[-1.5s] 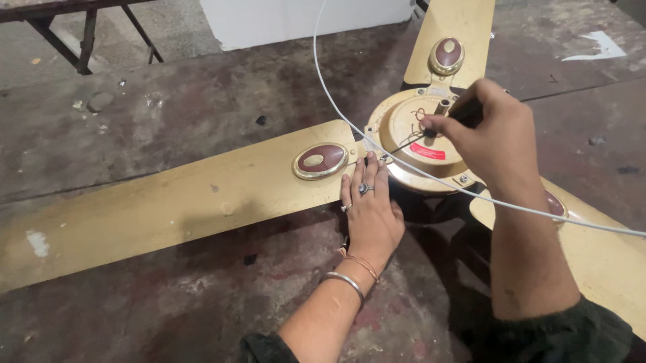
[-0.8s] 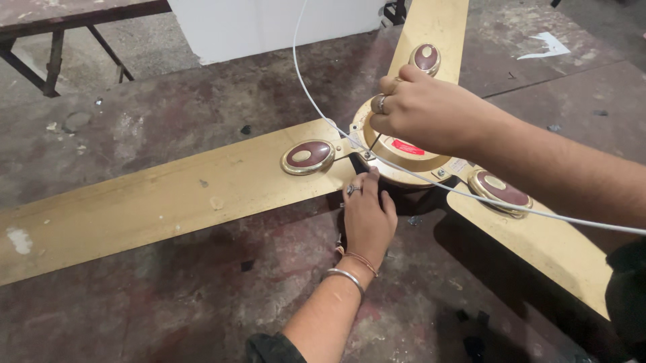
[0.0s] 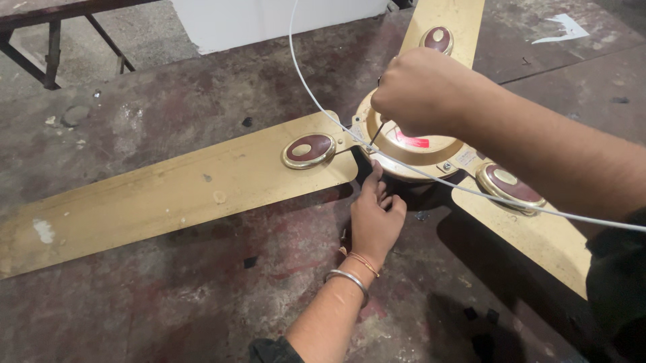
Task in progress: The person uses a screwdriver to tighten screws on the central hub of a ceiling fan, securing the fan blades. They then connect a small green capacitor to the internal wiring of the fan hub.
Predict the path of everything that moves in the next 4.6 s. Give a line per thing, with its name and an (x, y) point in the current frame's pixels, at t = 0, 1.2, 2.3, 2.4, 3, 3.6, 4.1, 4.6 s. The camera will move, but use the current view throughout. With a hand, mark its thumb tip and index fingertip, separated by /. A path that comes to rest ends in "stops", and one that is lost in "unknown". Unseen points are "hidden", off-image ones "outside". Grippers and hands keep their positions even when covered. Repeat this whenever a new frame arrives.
black-handled screwdriver: (380, 129) (374, 128) (376, 138) (379, 134) (396, 120) (411, 106) (447, 76) (419, 87)
left hand: (395, 197)/(378, 166) (399, 199)/(374, 163) (401, 203)/(374, 162) (403, 203)/(374, 163) (401, 205)/(377, 160) (411, 199)/(398, 160) (405, 197)/(393, 162) (403, 196)/(403, 173)
right hand: (399, 114)/(411, 110) (394, 106)/(402, 105) (410, 127)/(409, 127) (410, 123)/(410, 123) (412, 125)/(420, 114) (410, 125)/(413, 81) (439, 80)/(429, 82) (413, 95)/(404, 97)

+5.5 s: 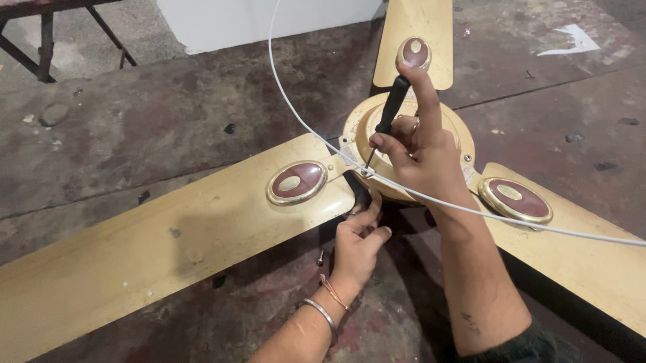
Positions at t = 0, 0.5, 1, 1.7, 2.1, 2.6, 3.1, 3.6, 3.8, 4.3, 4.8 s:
black-handled screwdriver: (387, 121) (394, 119) (402, 118) (407, 126) (401, 129) (410, 128) (410, 128) (411, 129) (411, 129) (406, 123) (399, 123)
left hand: (389, 233)/(383, 194) (385, 224)/(384, 196) (374, 219)/(376, 217) (377, 229)/(387, 209) (374, 225)/(383, 208) (374, 229)/(384, 193) (372, 230)/(383, 199) (374, 229)/(383, 192) stops
right hand: (380, 140)/(413, 71) (396, 107)/(406, 68) (420, 93)/(413, 66) (399, 90)/(427, 68) (412, 103)/(401, 66) (414, 96)/(428, 85) (419, 106)/(427, 56) (412, 103)/(436, 81) (404, 104)/(436, 77) (424, 105)/(421, 69) (385, 107)/(415, 83)

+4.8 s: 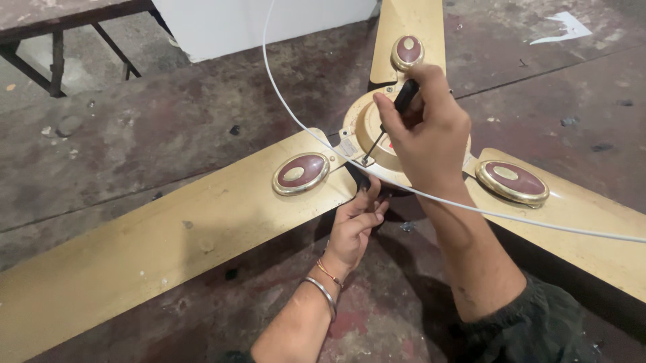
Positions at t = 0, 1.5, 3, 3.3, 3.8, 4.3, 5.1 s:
right hand: (380, 98)/(407, 74) (401, 86)/(408, 57) (390, 114)/(401, 80) (382, 103)/(414, 81) (408, 89)/(405, 59) (397, 97)/(429, 92) (403, 114)/(416, 64)

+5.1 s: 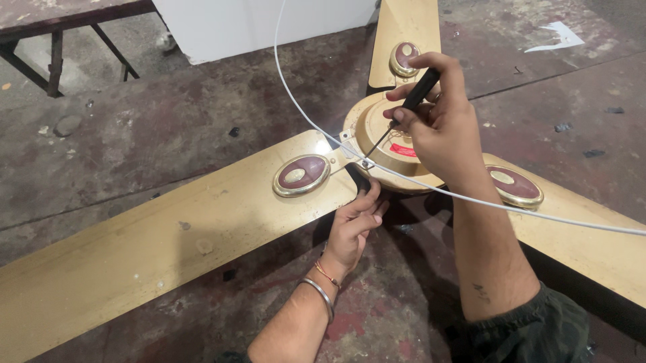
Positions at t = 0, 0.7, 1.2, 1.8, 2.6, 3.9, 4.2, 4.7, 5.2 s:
black-handled screwdriver: (402, 113) (385, 120) (385, 120) (398, 117) (381, 153) (372, 183) (375, 184) (387, 186) (394, 182)
left hand: (375, 221)/(382, 187) (374, 221)/(382, 197) (372, 220)/(382, 197) (376, 223)/(385, 192) (384, 220)/(387, 193) (349, 240)/(351, 237) (348, 244)/(350, 241) (353, 242)/(357, 238) (345, 208)/(354, 208)
right hand: (402, 114)/(415, 65) (383, 110)/(381, 76) (386, 105)/(391, 74) (394, 88)/(424, 87) (364, 164)/(372, 151) (362, 182)/(370, 168) (363, 182)/(371, 165) (368, 184)/(383, 173) (375, 175)/(397, 178)

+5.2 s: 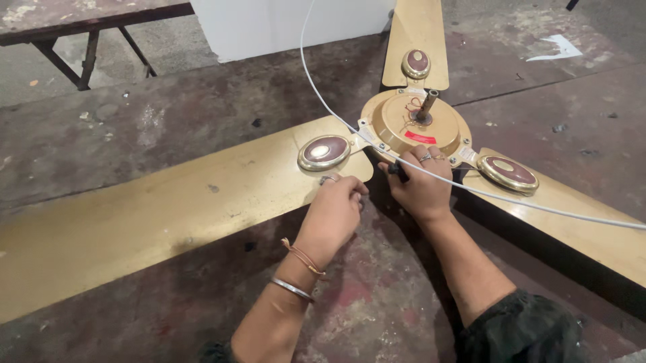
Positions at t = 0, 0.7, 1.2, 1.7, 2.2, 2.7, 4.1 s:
black-handled screwdriver: (400, 172) (396, 166) (425, 115) (425, 117) (427, 116) (427, 117) (345, 212)
left hand: (354, 192)/(362, 193) (349, 186)/(351, 187) (343, 173)/(339, 171) (341, 179)/(340, 178) (344, 180)/(347, 186) (341, 178)/(341, 175) (332, 179)/(341, 185)
right hand: (383, 165)/(403, 168) (376, 165)/(397, 159) (397, 120)/(425, 114) (409, 118)/(424, 110) (410, 116)/(426, 112) (411, 118)/(423, 109) (350, 217)/(344, 204)

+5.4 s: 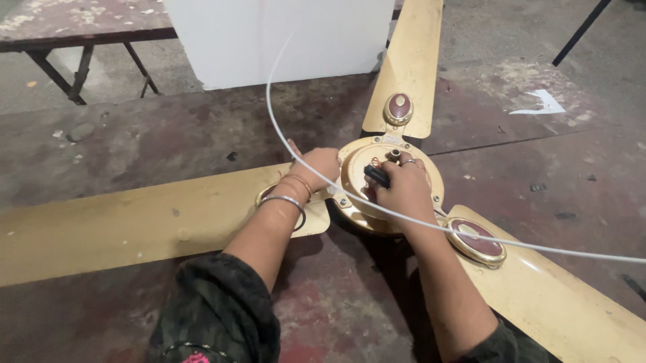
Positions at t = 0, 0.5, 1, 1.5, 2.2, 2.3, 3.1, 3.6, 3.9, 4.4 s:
black-handled screwdriver: (381, 177) (399, 160) (406, 164) (408, 166) (413, 168) (411, 169) (376, 180) (372, 175) (372, 180) (360, 182)
cream three-blade ceiling fan: (388, 179) (400, 182) (408, 186) stops
left hand: (333, 162)/(334, 166) (349, 164)/(343, 169) (358, 174)/(344, 154) (348, 261)/(341, 178) (335, 257)/(348, 181) (339, 256)/(347, 180) (344, 260)/(348, 183) (345, 260)/(346, 184) stops
right hand: (374, 186)/(381, 168) (390, 169)/(400, 171) (394, 175)/(409, 175) (395, 174)/(408, 173) (401, 180)/(411, 174) (402, 178)/(411, 170) (376, 189)/(377, 185) (367, 182)/(368, 174) (370, 188)/(367, 179) (367, 191)/(368, 183)

